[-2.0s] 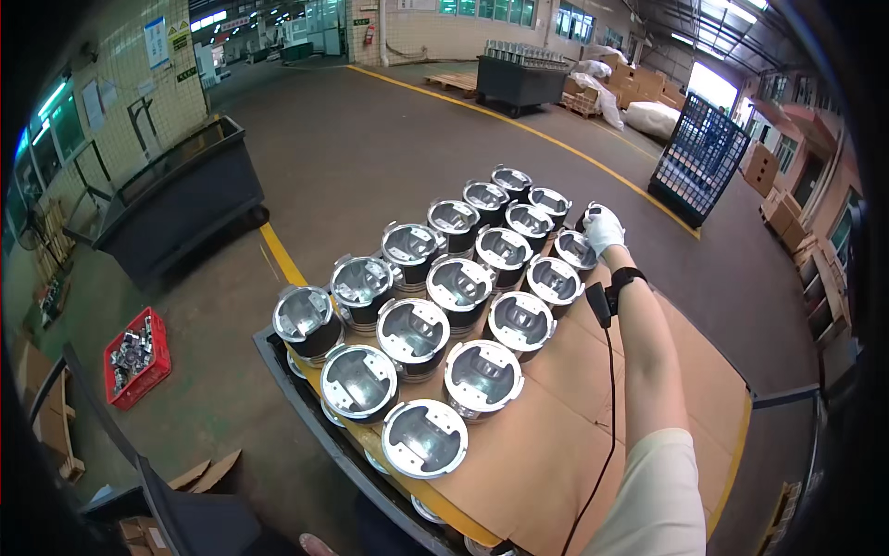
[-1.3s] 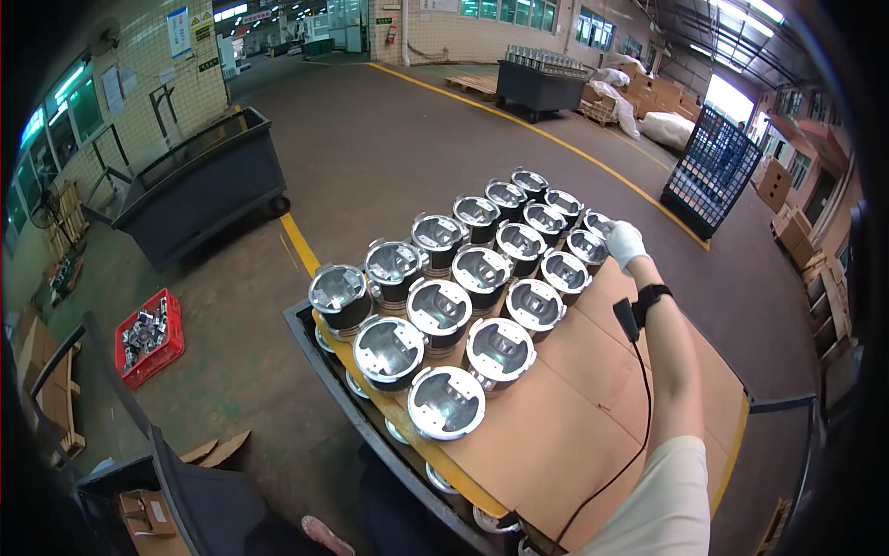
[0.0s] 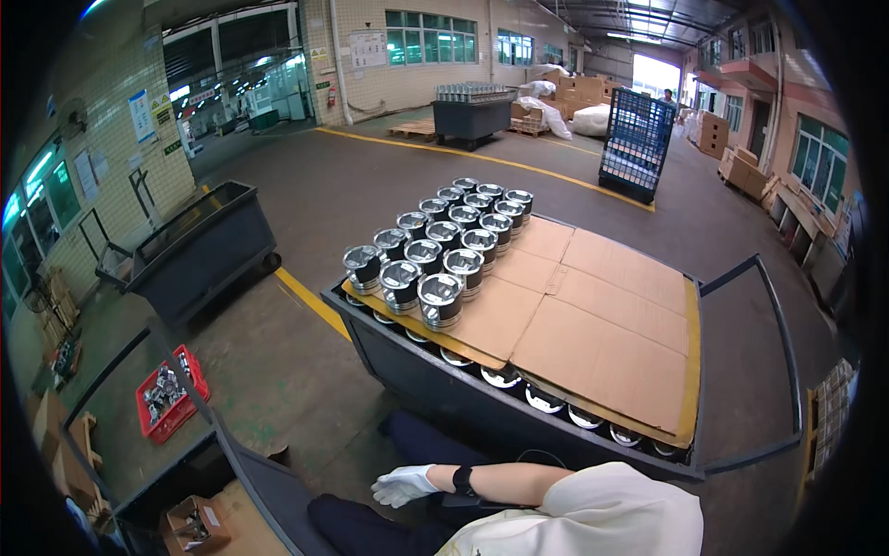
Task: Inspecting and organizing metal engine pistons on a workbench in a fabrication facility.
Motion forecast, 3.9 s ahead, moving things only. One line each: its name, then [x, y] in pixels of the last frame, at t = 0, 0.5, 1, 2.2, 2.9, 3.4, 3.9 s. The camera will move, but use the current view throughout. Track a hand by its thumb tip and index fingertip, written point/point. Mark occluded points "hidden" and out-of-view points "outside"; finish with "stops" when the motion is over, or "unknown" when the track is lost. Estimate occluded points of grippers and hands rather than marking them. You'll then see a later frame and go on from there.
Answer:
left hand: outside outside [330, 555]/outside outside unknown
right hand: [378, 480]/[371, 491] [398, 493]/[395, 499] [395, 495]/[393, 502] [396, 495]/[394, 502] [408, 483]/[405, 488] [400, 485]/[399, 488] [364, 506]/[359, 509]

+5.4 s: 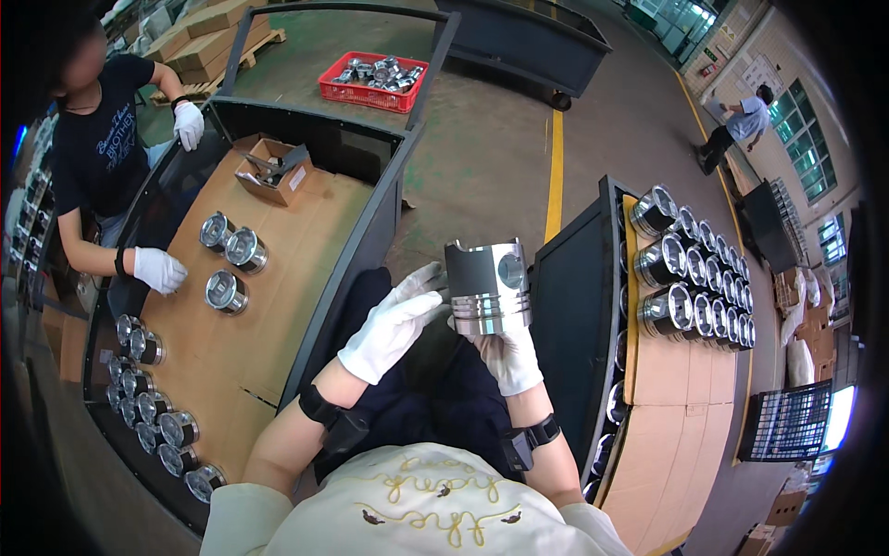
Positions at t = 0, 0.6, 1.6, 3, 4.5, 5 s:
metal piston with dark skirt: [486, 288] [476, 307] [435, 327] [490, 329] [446, 354] [395, 420]
small cardboard box of tools: [274, 172] [274, 172] [274, 172] [277, 172] [319, 227] [319, 227]
left hand: [430, 296]/[441, 267] [449, 329]/[434, 268] [273, 294]/[275, 274] [306, 210]/[303, 204] [383, 366]/[387, 339] [359, 393]/[369, 380]
right hand: [497, 310]/[483, 284] [479, 327]/[450, 317] [457, 333]/[411, 334] [464, 278]/[426, 282] [413, 312]/[384, 332] [414, 414]/[375, 438]

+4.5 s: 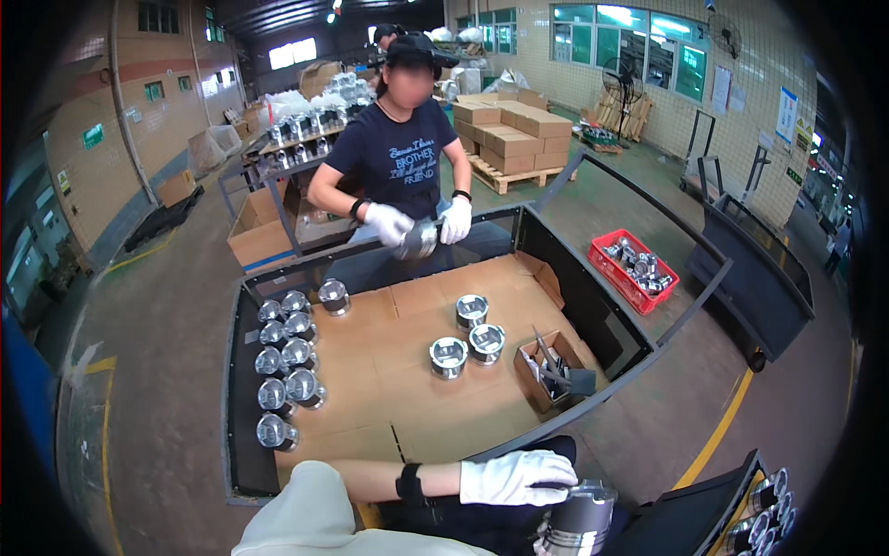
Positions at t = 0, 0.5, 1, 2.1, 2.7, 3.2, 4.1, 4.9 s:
metal piston with dark skirt: [579, 518] [520, 531] [542, 497] [527, 501] [528, 496] [529, 502] [535, 504] [525, 495]
folded gray abrasive sheet: hidden hidden hidden hidden hidden [596, 312] [576, 526] [564, 526]
left hand: [558, 496]/[570, 482] [515, 502]/[523, 499] [523, 473]/[546, 452] [528, 491]/[528, 494] [534, 490]/[524, 496] [538, 486]/[532, 492] [528, 487]/[544, 476] [522, 455]/[521, 467]
right hand: [566, 477]/[536, 476] [528, 541]/[486, 537] [546, 548]/[540, 531] [564, 369]/[563, 369] [563, 381]/[563, 378] [603, 309]/[600, 318] [601, 518]/[595, 529] [579, 526]/[569, 522]

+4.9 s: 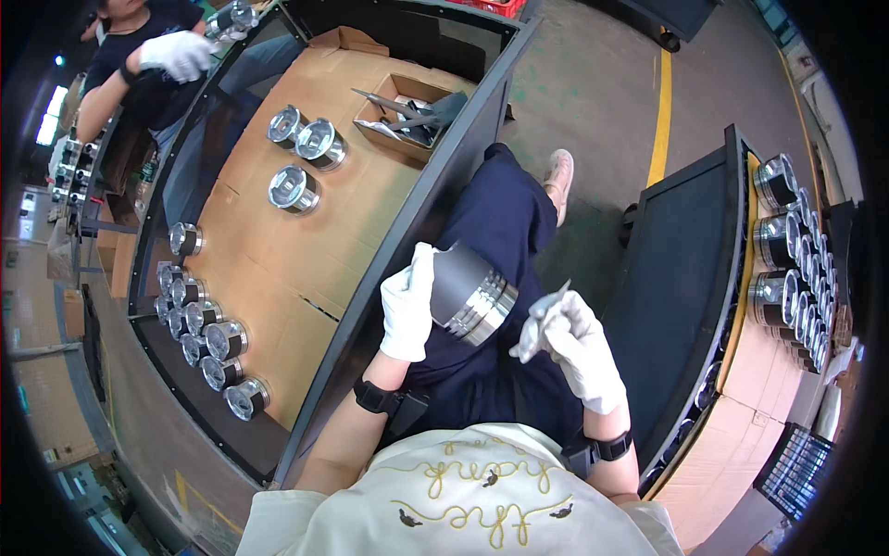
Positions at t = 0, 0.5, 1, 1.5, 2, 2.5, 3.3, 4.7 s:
metal piston with dark skirt: [468, 295] [488, 250] [489, 254] [476, 252] [477, 254] [484, 254] [478, 268] [481, 265]
folded gray abrasive sheet: [539, 324] [565, 308] [564, 306] [726, 6] [675, 111] [586, 235] [493, 306] [488, 295]
left hand: [424, 251]/[441, 260] [442, 214]/[448, 207] [453, 223]/[454, 200] [448, 223]/[447, 189] [438, 221]/[434, 189] [439, 226]/[439, 196] [428, 241]/[423, 275] [437, 237]/[436, 271]
right hand: [559, 317]/[543, 312] [578, 299]/[545, 300] [564, 304]/[556, 296] unknown

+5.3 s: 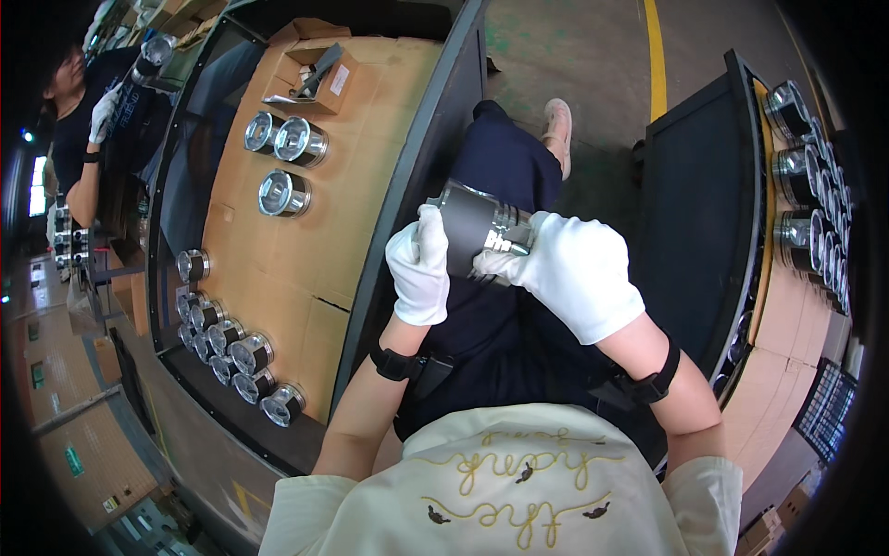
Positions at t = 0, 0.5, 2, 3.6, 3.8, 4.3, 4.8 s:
left hand: [428, 213]/[433, 242] [427, 208]/[436, 234] [430, 211]/[440, 218] [431, 206]/[441, 226] [431, 207]/[441, 215] stops
right hand: [491, 265]/[550, 249] [500, 255]/[552, 243] [522, 244]/[553, 237] [496, 258]/[548, 229] [509, 245]/[551, 228] [500, 252]/[548, 221] [529, 238]/[554, 235]

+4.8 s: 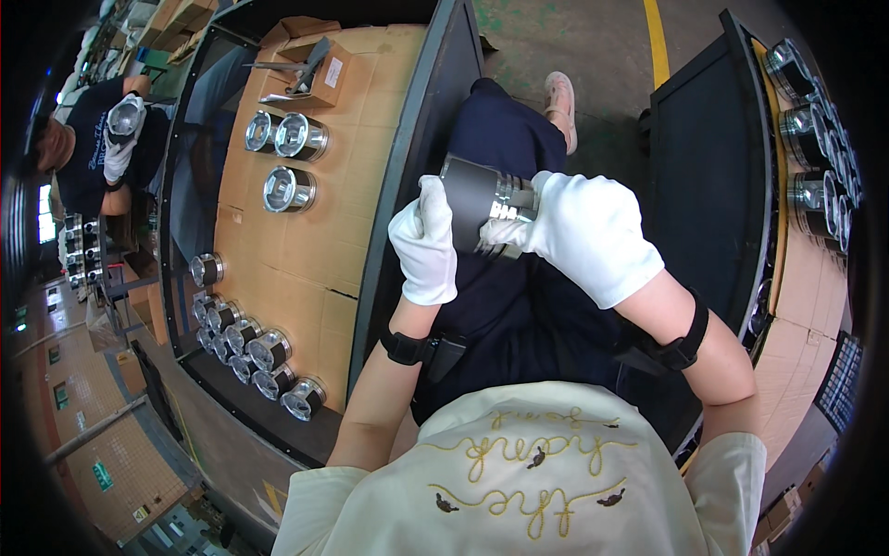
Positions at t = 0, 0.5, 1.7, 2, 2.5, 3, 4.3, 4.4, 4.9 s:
metal piston with dark skirt: [483, 207] [484, 207] [495, 206] [498, 203] [491, 197] [484, 207] [488, 204] [482, 201] [503, 209]
folded gray abrasive sheet: [497, 235] [499, 236] [525, 230] [528, 226] [523, 224] [507, 236] [501, 231] [497, 229] [529, 231]
left hand: [433, 189]/[442, 191] [433, 190]/[444, 193] [471, 198]/[475, 180] [474, 195]/[476, 180] [464, 195]/[469, 170] [443, 188]/[449, 201] [432, 180]/[441, 220] [430, 179]/[440, 216] [475, 196]/[477, 177]
right hand: [534, 213]/[559, 207] [510, 222]/[555, 196] [510, 223]/[565, 206] [513, 220]/[567, 206] [513, 214]/[565, 202] [496, 232]/[549, 210] [503, 221]/[558, 204] [501, 220]/[556, 203] [517, 232]/[567, 213]

